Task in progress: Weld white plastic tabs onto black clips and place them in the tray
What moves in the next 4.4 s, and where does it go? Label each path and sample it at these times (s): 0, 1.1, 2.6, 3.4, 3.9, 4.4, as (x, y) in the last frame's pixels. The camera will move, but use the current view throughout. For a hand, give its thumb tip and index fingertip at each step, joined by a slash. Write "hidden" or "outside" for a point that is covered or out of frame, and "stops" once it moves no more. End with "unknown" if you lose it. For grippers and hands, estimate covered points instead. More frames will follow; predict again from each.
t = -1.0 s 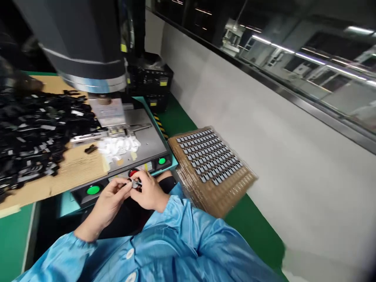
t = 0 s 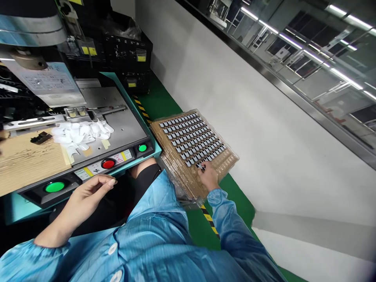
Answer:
left hand: (114, 182)/(113, 182) (117, 186)/(118, 185) (119, 189)/(120, 187) (97, 144)/(101, 140) (103, 135)/(109, 132) (78, 129)/(88, 124)
right hand: (200, 169)/(202, 165) (198, 168)/(200, 164) (193, 170)/(194, 166) (115, 126)/(114, 121) (112, 126)/(114, 123) (115, 126)/(114, 124)

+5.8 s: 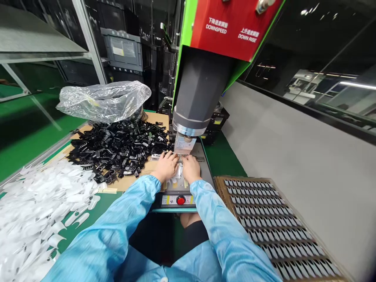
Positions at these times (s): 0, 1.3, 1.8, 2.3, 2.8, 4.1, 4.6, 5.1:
black plastic clip: hidden (134, 169) (150, 168) (152, 174) (152, 177) (177, 157) stops
black plastic clip: hidden (160, 166) (204, 175) (203, 180) (202, 178) (181, 157) stops
left hand: (178, 165)/(180, 159) (132, 170)/(136, 164) (148, 169)/(150, 160) (154, 175)/(153, 173) (153, 180)/(152, 177) (169, 261)/(172, 249) (156, 240)/(164, 214) (139, 226)/(152, 198)
right hand: (184, 163)/(181, 157) (160, 169)/(158, 164) (205, 179)/(205, 170) (204, 182)/(201, 177) (204, 182)/(201, 176) (195, 179)/(194, 170) (205, 198)/(204, 184) (208, 201)/(204, 186)

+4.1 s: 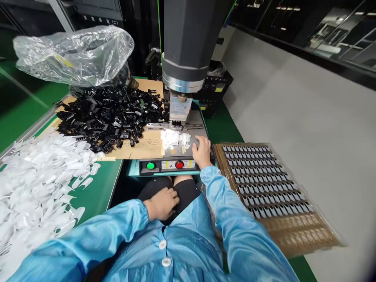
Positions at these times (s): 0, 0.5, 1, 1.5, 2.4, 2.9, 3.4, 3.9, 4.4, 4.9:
black plastic clip: (175, 124) (175, 124) (175, 124) hidden hidden (177, 123) (177, 121) (177, 161) (182, 192) (179, 187)
black plastic clip: (179, 124) (179, 124) (179, 124) hidden hidden (185, 125) (184, 122) (183, 162) (190, 189) (193, 185)
white plastic tab: hidden hidden hidden hidden hidden hidden hidden (179, 163) (186, 187) (180, 186)
white plastic tab: hidden hidden hidden hidden hidden hidden hidden (182, 162) (188, 191) (193, 188)
left hand: (174, 209)/(176, 201) (161, 195)/(167, 176) (146, 186)/(155, 163) (145, 189)/(153, 164) (146, 135)/(144, 128) (177, 126)/(173, 115) (180, 123)/(179, 122) (178, 168)/(176, 160) (185, 197)/(184, 187) (180, 185)/(183, 178)
right hand: (195, 143)/(194, 136) (205, 160)/(204, 148) (208, 163)/(204, 150) (209, 163)/(204, 150) (207, 162)/(204, 149) (184, 128)/(188, 119) (182, 124)/(181, 121) (183, 166)/(183, 156) (188, 193)/(190, 182) (196, 185)/(194, 175)

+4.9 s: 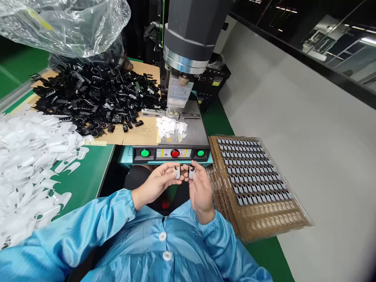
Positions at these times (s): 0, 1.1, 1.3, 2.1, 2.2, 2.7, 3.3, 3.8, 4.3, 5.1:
black plastic clip: (178, 172) (184, 174) (191, 180) (255, 215) (254, 214) (253, 209) (253, 209) (253, 209) (253, 209) hidden
black plastic clip: (192, 172) (182, 178) (188, 185) (252, 223) (251, 221) (253, 216) (254, 212) (254, 212) (254, 212) hidden
white plastic tab: (177, 173) (184, 175) (192, 181) (254, 217) (253, 215) (251, 212) (251, 212) (251, 212) (251, 212) hidden
white plastic tab: (192, 174) hidden hidden (253, 225) (251, 224) (254, 218) (254, 213) (254, 213) (254, 213) hidden
left hand: (178, 171)/(180, 165) (179, 175)/(175, 170) (181, 184)/(176, 180) (179, 187)/(175, 185) (179, 188)/(176, 185) (181, 189)/(177, 187) (180, 170)/(178, 170) (179, 134)/(182, 132) (186, 129)/(185, 132) (173, 114)/(172, 116)
right hand: (193, 172)/(192, 163) (177, 181)/(181, 171) (179, 185)/(182, 176) (247, 220)/(249, 218) (246, 219)/(248, 217) (252, 218)/(253, 211) (230, 182)/(231, 176) (185, 137)/(187, 133) (196, 136)/(191, 134) (180, 116)/(178, 112)

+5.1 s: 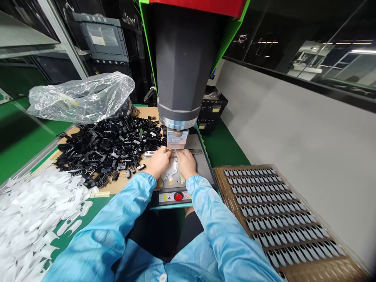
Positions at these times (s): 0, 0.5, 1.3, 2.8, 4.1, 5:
black plastic clip: hidden hidden (127, 172) (147, 177) (172, 151) hidden
black plastic clip: (141, 167) (141, 167) (142, 169) (176, 151) (177, 151) hidden
left hand: (171, 155)/(171, 155) (166, 163)/(166, 156) (126, 175)/(128, 170) (152, 178)/(151, 176) (173, 156)/(173, 152) (145, 195)/(152, 178)
right hand: (179, 155)/(176, 151) (176, 160)/(174, 152) (145, 171)/(143, 169) (181, 158)/(176, 150) (180, 159)/(176, 150) unknown

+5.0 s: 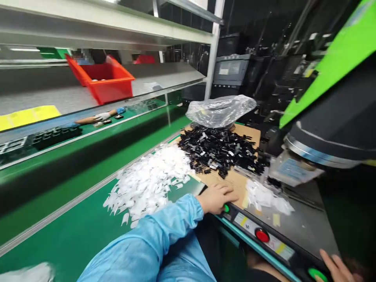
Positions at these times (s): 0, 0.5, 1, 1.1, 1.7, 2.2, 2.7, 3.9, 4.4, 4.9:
black plastic clip: hidden hidden hidden hidden (270, 186) (271, 184) (274, 235) outside outside outside
black plastic clip: hidden hidden hidden hidden (279, 190) (283, 190) (288, 242) outside outside outside
white plastic tab: hidden hidden hidden hidden hidden hidden (273, 237) outside outside outside
white plastic tab: hidden hidden hidden hidden hidden hidden (276, 239) outside outside hidden
left hand: (226, 209)/(237, 198) (225, 206)/(235, 197) (228, 212)/(236, 198) (228, 212)/(236, 198) (249, 199)/(250, 190) (274, 190)/(278, 185) (273, 242)/(267, 231) (276, 281)/(273, 278) (275, 281)/outside outside

